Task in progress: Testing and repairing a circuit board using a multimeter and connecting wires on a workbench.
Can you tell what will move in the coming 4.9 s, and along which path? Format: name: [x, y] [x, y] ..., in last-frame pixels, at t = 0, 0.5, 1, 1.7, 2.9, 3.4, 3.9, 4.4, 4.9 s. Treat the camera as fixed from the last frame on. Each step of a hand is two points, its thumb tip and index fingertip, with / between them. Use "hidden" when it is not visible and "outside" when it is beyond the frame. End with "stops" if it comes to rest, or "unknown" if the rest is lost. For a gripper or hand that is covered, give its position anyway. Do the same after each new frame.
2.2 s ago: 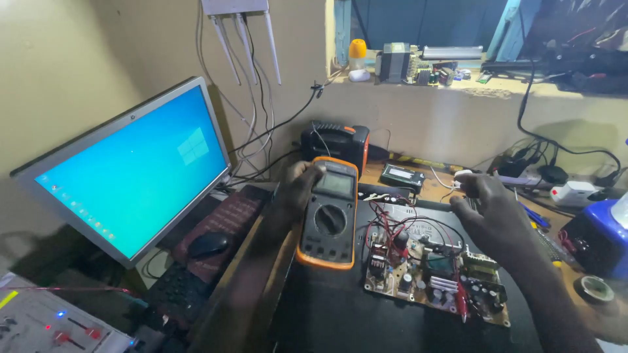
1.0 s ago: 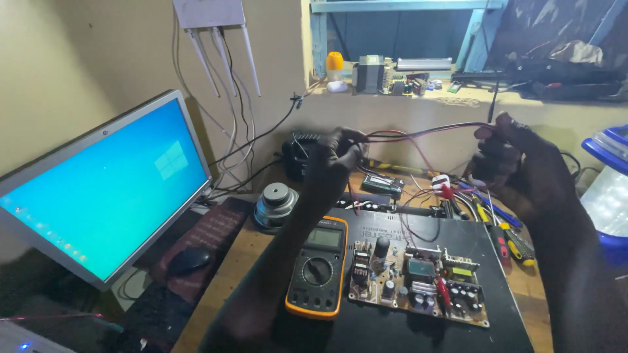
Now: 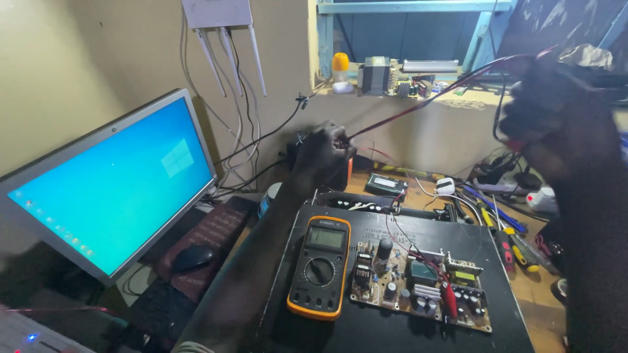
red and black wires with alligator clips: [417, 108] [405, 108] [397, 197] [429, 221] [397, 234] [408, 245] [445, 235] [447, 239] [441, 241]
left hand: [355, 148]/[349, 149] [327, 128]/[325, 123] [335, 177]/[339, 182] [361, 203]/[374, 202] [399, 180]/[399, 177] [393, 188]/[400, 184] [423, 207]/[418, 214] [430, 205]/[430, 213] [411, 191]/[417, 195]
right hand: [517, 80]/[496, 74] outside [488, 188]/[476, 206] [493, 260]/[489, 248] [403, 236]/[400, 220] [494, 199]/[491, 199] [531, 225]/[554, 217] outside [568, 242]/[559, 229]

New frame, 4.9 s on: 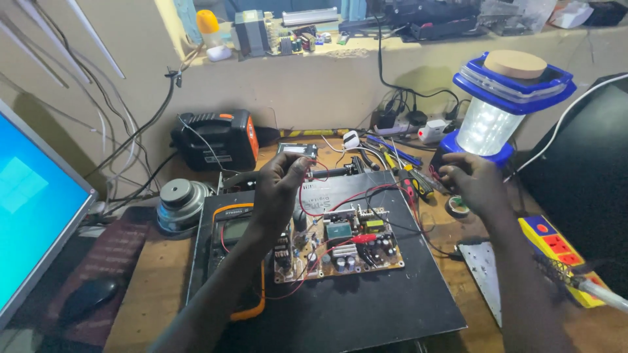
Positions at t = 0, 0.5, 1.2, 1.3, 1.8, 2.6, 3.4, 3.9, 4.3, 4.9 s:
red and black wires with alligator clips: [345, 201] [332, 204] [327, 205] [329, 204] [330, 204] [335, 207] [326, 212] [307, 208] [295, 206] [299, 206]
black long-nose pliers: hidden hidden [396, 137] [400, 119] [426, 103] [379, 167] [338, 181] [336, 171] [317, 190] [320, 190]
left hand: [303, 159]/[311, 161] [287, 158]/[295, 159] [289, 158]/[296, 162] [289, 158]/[296, 162] [290, 159]/[298, 163] [300, 161]/[306, 164] [329, 178]/[330, 179] [298, 156]/[304, 161] [287, 154]/[297, 154] [290, 152]/[295, 157]
right hand: [448, 170]/[441, 160] [370, 148]/[373, 149] [390, 130]/[386, 126] [395, 128]/[392, 123] [431, 117]/[438, 115] [392, 155]/[374, 166] [337, 196]/[338, 205] [340, 192]/[324, 194] [326, 206]/[306, 206] [334, 205]/[310, 202]

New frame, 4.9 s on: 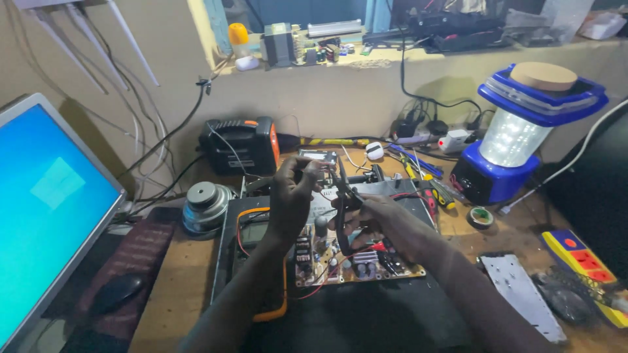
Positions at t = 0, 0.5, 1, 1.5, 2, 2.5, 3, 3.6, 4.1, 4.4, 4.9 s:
red and black wires with alligator clips: [322, 213] [328, 215] [324, 217] [324, 220] [324, 219] [326, 221] [329, 220] [353, 212] [341, 221] [340, 221] [356, 221]
black long-nose pliers: [343, 198] [347, 199] [342, 198] [337, 198] [341, 199] [342, 196] [343, 187] [419, 176] [428, 182] stops
left hand: [315, 160]/[318, 165] [322, 168]/[326, 173] [326, 172]/[331, 179] [324, 175]/[331, 178] [323, 176]/[330, 177] [322, 174]/[330, 180] [323, 172]/[330, 178] [316, 167]/[324, 171] [326, 171]/[331, 174] [330, 177]/[331, 184] [329, 176]/[331, 184]
right hand: [357, 213]/[333, 209] [351, 210]/[334, 215] [356, 208]/[332, 201] [349, 208]/[326, 204] [350, 212]/[327, 201] [355, 211]/[329, 195] [347, 204]/[330, 195] [416, 182]/[426, 201] [336, 176]/[331, 176] [336, 177]/[336, 183] [379, 157]/[373, 159]

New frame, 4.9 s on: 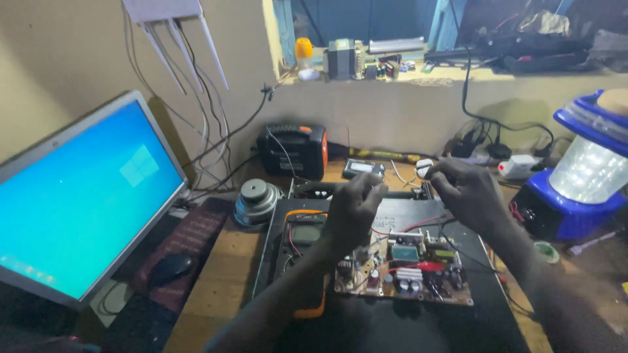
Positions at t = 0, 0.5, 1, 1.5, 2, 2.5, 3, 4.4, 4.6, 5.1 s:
red and black wires with alligator clips: [404, 229] [418, 217] [427, 219] [423, 228] [413, 216] [408, 214] [381, 220] [382, 224] [388, 217] [419, 212]
left hand: [382, 182]/[383, 190] [394, 185]/[395, 188] [392, 188]/[397, 193] [393, 183]/[396, 186] [396, 186]/[400, 183] [381, 180]/[384, 176] [371, 173]/[375, 171] [371, 175]/[370, 173] [372, 181]/[371, 178] [384, 188]/[381, 181]
right hand: [434, 168]/[427, 170] [551, 206]/[562, 206] [510, 247]/[499, 237] [521, 267]/[500, 259] [436, 184]/[437, 181] [442, 216]/[426, 207] [382, 232]/[377, 228] [380, 192]/[380, 195] [386, 188]/[390, 186] [402, 174]/[399, 169]

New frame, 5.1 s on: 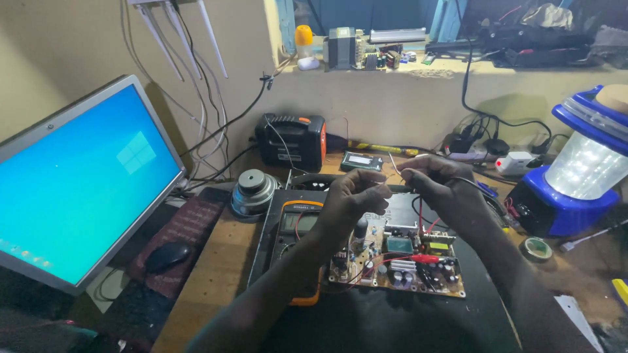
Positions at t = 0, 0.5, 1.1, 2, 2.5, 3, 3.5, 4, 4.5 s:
red and black wires with alligator clips: [419, 211] [406, 214] [407, 214] [402, 214] [402, 209] [403, 205] [407, 211] stops
left hand: [385, 186]/[381, 179] [384, 184]/[376, 180] [384, 184]/[398, 171] [381, 185]/[380, 179] [384, 184]/[386, 179] [388, 193]/[390, 202] [386, 183]/[384, 184] [388, 180]/[390, 174] [391, 186]/[389, 174]
right hand: [403, 172]/[401, 167] [400, 182]/[388, 177] [401, 186]/[392, 191] [393, 187]/[388, 192] [395, 184]/[393, 183] [396, 182]/[393, 184] [403, 180]/[396, 182] [409, 177]/[398, 183] [412, 177]/[400, 181]

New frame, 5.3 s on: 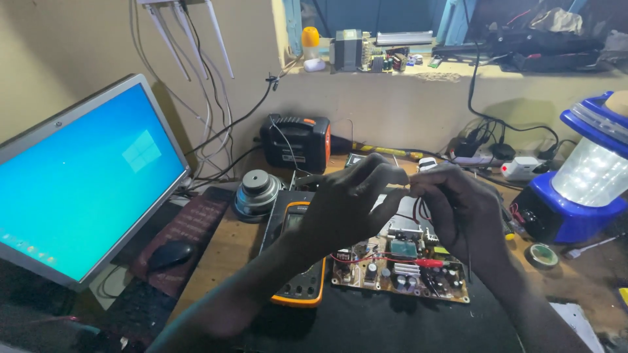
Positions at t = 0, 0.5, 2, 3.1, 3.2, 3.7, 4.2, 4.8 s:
red and black wires with alligator clips: [415, 211] [417, 211] [400, 219] [403, 222] [405, 222] [406, 223] [408, 224] [424, 219]
black long-nose pliers: [496, 211] [496, 211] [496, 211] [496, 211] [496, 211] [496, 211] [496, 211] [488, 196]
left hand: [397, 186]/[399, 181] [403, 193]/[405, 189] [382, 160]/[383, 161] [403, 185]/[392, 189] [402, 186]/[391, 195] [403, 178]/[406, 198] [412, 177]/[416, 174] [403, 169]/[407, 165]
right hand: [426, 180]/[413, 185] [423, 186]/[411, 185] [415, 187]/[404, 174] [415, 194]/[410, 198] [411, 196]/[408, 199] [421, 190]/[408, 190] [418, 182]/[412, 192] [473, 202]/[489, 210]

